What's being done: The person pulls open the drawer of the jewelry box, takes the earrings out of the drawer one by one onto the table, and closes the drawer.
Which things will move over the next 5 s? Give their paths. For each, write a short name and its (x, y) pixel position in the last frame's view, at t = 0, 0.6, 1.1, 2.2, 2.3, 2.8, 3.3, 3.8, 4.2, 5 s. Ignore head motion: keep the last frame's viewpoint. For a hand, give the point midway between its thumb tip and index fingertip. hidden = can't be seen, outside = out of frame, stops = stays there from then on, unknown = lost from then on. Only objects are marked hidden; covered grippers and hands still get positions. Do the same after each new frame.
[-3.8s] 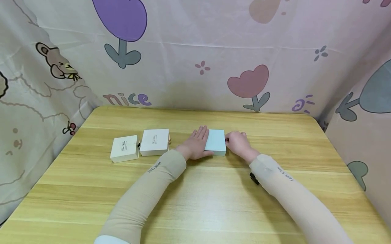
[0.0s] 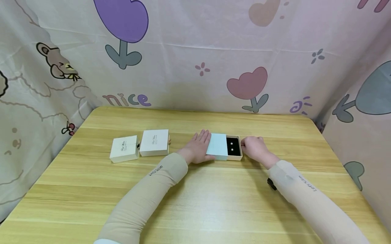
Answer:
small pearl stud earring: (232, 143) (231, 142) (231, 142) (247, 132) (247, 132) (247, 132) hidden hidden hidden hidden
small pearl stud earring: (232, 150) (232, 150) (232, 150) (232, 150) (232, 150) (232, 150) (232, 150) (233, 149) (232, 149) (244, 127)
right hand: (244, 148) (228, 144) (230, 146) (245, 132) (244, 133) (245, 131) (239, 127) (228, 152) (231, 152) (241, 129)

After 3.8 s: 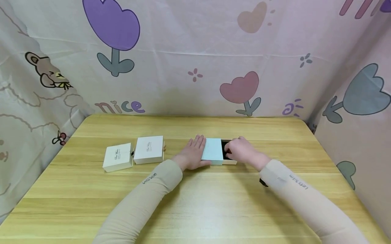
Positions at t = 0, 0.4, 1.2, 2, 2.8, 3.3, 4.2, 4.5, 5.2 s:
small pearl stud earring: (227, 153) (226, 152) (238, 130) (245, 133) stops
right hand: (223, 156) (226, 156) (235, 132) (245, 134) (245, 135) (244, 131) (229, 151) (229, 151) (224, 151)

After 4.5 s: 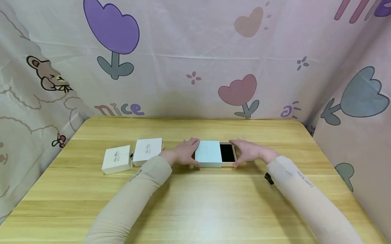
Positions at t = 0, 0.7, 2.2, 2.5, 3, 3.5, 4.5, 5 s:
light blue jewelry box: (208, 153) (209, 153) (212, 147) (213, 140) (212, 135) stops
white jewelry box with pink drawer: (147, 151) (147, 151) (147, 151) (147, 151) (147, 151) (147, 151) (154, 151) (172, 153)
right hand: (228, 153) (223, 153) (217, 149) (218, 142) (216, 137) (217, 135) (236, 137) (237, 140)

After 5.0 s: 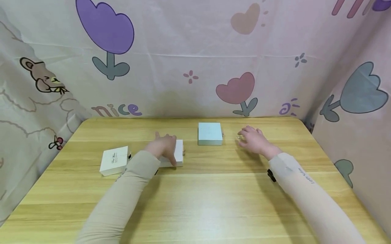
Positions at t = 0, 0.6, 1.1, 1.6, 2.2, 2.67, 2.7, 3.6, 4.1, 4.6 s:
white jewelry box with pink drawer: (170, 153) (181, 154) (186, 155) (191, 156) (201, 158) (204, 158) (204, 158) (207, 158) stops
left hand: (171, 152) (181, 154) unknown
right hand: (236, 139) (237, 141) (237, 141) (237, 142) (235, 143) (234, 142) (234, 141) (218, 154) (217, 158) (216, 158)

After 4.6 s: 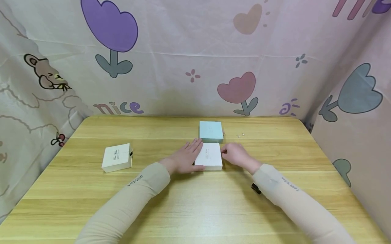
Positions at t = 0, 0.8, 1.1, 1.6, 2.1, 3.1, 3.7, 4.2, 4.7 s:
right hand: (217, 156) (221, 157) (223, 157) (225, 157) (228, 157) (232, 157) (238, 157) stops

